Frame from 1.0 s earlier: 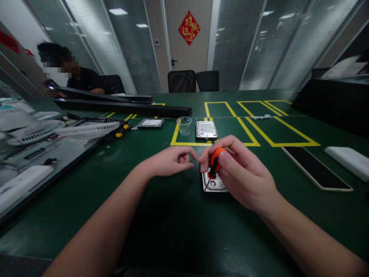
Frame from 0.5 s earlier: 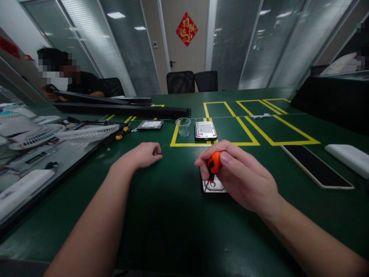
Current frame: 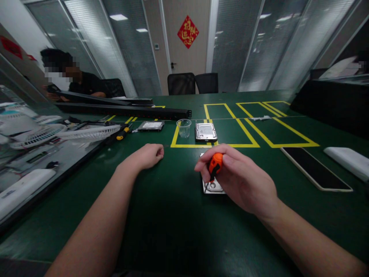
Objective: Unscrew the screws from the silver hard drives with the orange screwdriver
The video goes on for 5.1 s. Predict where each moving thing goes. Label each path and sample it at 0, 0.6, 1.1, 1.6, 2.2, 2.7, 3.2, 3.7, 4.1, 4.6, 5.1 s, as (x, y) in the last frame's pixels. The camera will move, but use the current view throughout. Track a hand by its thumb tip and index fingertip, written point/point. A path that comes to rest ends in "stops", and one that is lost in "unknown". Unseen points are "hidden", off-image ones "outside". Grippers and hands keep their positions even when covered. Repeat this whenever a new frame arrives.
orange and black screwdriver: (214, 167) (212, 168) (254, 139) (260, 141) (265, 142) (264, 143) (262, 144) (262, 144) (261, 145) (262, 144) (300, 142)
left hand: (162, 157)/(161, 158) (171, 156)/(169, 158) (179, 150)/(179, 152) (236, 191)/(235, 196) (243, 195)/(244, 199) (242, 195)/(244, 199) (240, 194)/(243, 199) (239, 194)/(243, 198) (242, 196)/(242, 199) (243, 196)/(244, 199) (237, 197)/(237, 193)
right hand: (223, 156)/(207, 160) (211, 169)/(213, 160) (264, 132)/(265, 127) (250, 142)/(257, 137) (252, 143)/(259, 139) (252, 145)/(259, 140) (250, 146)/(258, 141) (249, 147)/(257, 142) (249, 147)/(257, 142) (250, 147)/(257, 142) (322, 126)/(314, 129)

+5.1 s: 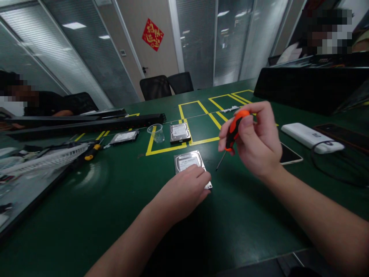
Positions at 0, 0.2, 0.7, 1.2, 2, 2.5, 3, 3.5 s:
orange and black screwdriver: (234, 132) (223, 142) (214, 151) (213, 152) (211, 155) stops
left hand: (208, 191)/(208, 188) (208, 191)/(207, 188) (207, 190)/(207, 188) (208, 190)/(207, 188) (207, 191)/(206, 188) (180, 168)/(175, 172) (182, 185)/(171, 177) (183, 184)/(171, 179)
right hand: (241, 116)/(243, 119) (226, 127)/(228, 129) (211, 141)/(214, 140) (210, 141)/(213, 140) (208, 149)/(202, 142) (213, 137)/(208, 143) (215, 135)/(205, 145) (216, 133)/(205, 147)

